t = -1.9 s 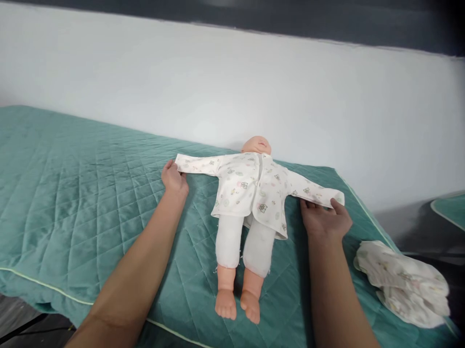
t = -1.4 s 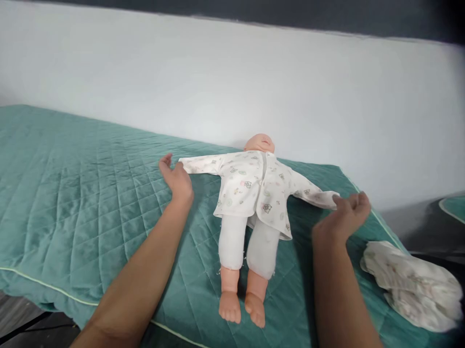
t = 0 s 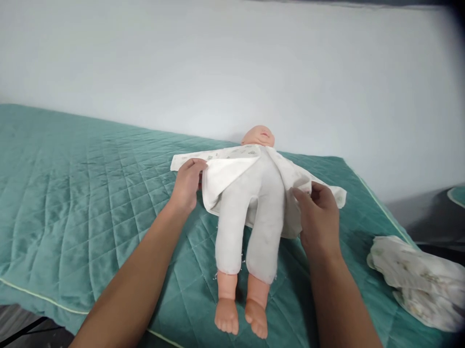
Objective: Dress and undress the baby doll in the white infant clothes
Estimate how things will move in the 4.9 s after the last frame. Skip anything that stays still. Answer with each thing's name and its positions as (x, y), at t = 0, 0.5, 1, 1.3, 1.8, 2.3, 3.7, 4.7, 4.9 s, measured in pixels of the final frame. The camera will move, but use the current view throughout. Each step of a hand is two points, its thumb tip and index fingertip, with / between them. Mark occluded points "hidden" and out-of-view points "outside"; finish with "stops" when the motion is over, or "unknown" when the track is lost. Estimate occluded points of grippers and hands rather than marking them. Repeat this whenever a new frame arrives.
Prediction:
white printed baby jacket: (253, 172) (253, 173) (254, 174) (255, 174) (255, 174) (256, 175) (256, 176) (255, 180) (255, 182)
left hand: (208, 166)/(206, 167) (212, 163)/(210, 159) (230, 174)/(226, 171) (231, 179)/(228, 173) (229, 177)/(228, 173) (230, 177)/(229, 174) (224, 186)/(226, 184) (207, 217)/(205, 219) (206, 213)/(199, 220)
right hand: (294, 188)/(300, 183) (291, 189)/(301, 179) (289, 191)/(299, 179) (288, 187)/(296, 180) (292, 188)/(299, 178) (299, 185)/(300, 185) (286, 195)/(286, 181) (300, 241)/(297, 238) (303, 244)/(308, 236)

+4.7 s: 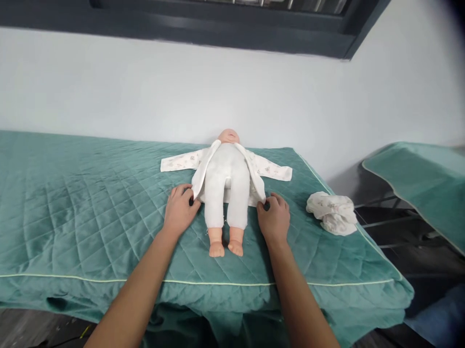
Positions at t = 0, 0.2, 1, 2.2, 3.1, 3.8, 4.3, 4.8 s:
white printed baby pants: (333, 213) (333, 213) (317, 222) hidden hidden (260, 328) (246, 258) (226, 253)
left hand: (197, 198)/(196, 201) (196, 195)/(191, 201) (218, 213)/(218, 215) unknown
right hand: (263, 203)/(262, 203) (265, 204)/(268, 199) (316, 210)/(311, 207) unknown

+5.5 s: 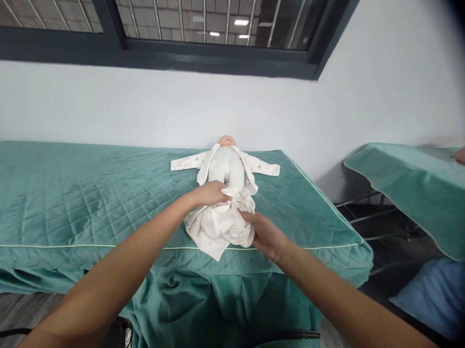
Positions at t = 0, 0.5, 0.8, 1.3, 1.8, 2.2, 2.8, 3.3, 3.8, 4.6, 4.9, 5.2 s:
white printed baby pants: (221, 224) (225, 232) (227, 230) (229, 210) (240, 211) (234, 200) (232, 194) (227, 190) (226, 189) (229, 190) (226, 191) (229, 187)
left hand: (233, 198)/(229, 200) (238, 211)/(235, 211) (247, 209)/(245, 209) (237, 188)/(237, 186) (237, 192)/(240, 189) (236, 177)/(236, 176) (234, 173)/(236, 170) (230, 174)/(228, 172) (229, 174)/(228, 175) (230, 180)/(230, 170) (224, 169)/(222, 169) (228, 173)/(227, 171)

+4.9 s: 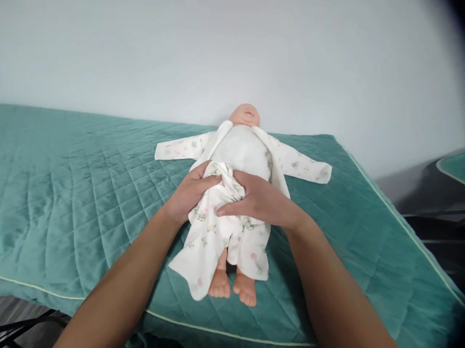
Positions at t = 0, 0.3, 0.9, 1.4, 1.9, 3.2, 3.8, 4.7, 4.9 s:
white printed baby pants: (225, 224) (230, 220) (228, 225) (227, 255) (222, 262) (225, 222) (229, 225) (229, 227) (228, 229)
left hand: (225, 178)/(224, 174) (232, 190)/(233, 181) (223, 189)/(229, 191) (212, 270)/(217, 251) (208, 304)/(207, 286) (206, 183)/(209, 182) (198, 247)/(199, 241) (201, 260)/(199, 246) (205, 278)/(200, 258)
right hand: (217, 208)/(222, 193) (230, 189)/(236, 189) (222, 202)/(224, 193) (227, 219)/(231, 217) (232, 232)/(229, 230) (239, 194)/(243, 195) (238, 192)/(248, 192) (230, 208)/(221, 183) (229, 215)/(215, 193)

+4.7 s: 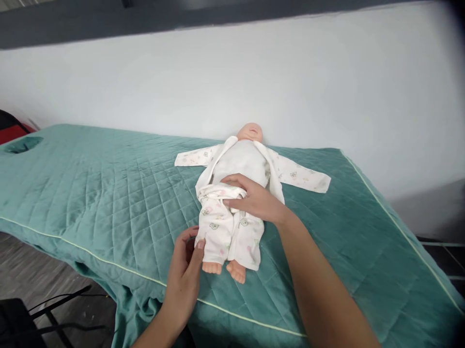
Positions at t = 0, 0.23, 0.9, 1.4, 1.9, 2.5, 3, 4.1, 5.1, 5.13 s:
white printed baby jacket: (243, 164) (243, 164) (243, 164) (242, 165) (238, 167) (226, 150) stops
white printed baby pants: (230, 224) (229, 227) (227, 226) (232, 229) (232, 229) (231, 230) (232, 228) (234, 215) (237, 223) (237, 224)
left hand: (201, 239)/(201, 232) (203, 253)/(201, 240) (190, 198)/(190, 197) (219, 155)/(215, 165) (194, 161)/(189, 163) (224, 175)/(221, 178) (222, 184)/(216, 186) (217, 164)/(212, 170) (213, 176)/(215, 176) (213, 176)/(215, 176)
right hand: (226, 201)/(221, 183) (226, 208)/(216, 190) (229, 190)/(226, 178) (270, 166)/(273, 170) (298, 172)/(304, 175) (242, 185)/(248, 192) (246, 184)/(253, 192) (261, 173)/(267, 175) (265, 186)/(269, 184) (267, 185)/(270, 183)

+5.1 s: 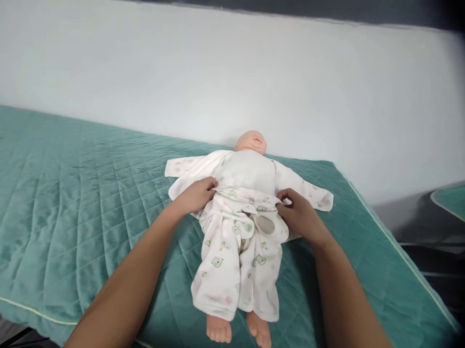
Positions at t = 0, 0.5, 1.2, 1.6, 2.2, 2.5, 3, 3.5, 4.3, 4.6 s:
white printed baby pants: (240, 247) (239, 247) (240, 240) (244, 243) (240, 241) (239, 241) (244, 240) (244, 239) (240, 242) (240, 243)
left hand: (214, 192)/(216, 193) (218, 198)/(221, 195) (226, 192)/(232, 183) (222, 199)/(232, 185) (223, 196)/(229, 188) (223, 198)/(225, 190) (229, 195)/(233, 183) (230, 196)/(236, 181) (218, 185)/(219, 169) (225, 181)/(231, 179)
right hand: (275, 206)/(278, 203) (267, 208)/(271, 200) (267, 204)/(274, 194) (267, 209)/(273, 196) (265, 215)/(262, 198) (263, 211)/(257, 196) (263, 206)/(260, 190) (264, 201)/(262, 188) (275, 194)/(279, 194) (266, 204)/(274, 203)

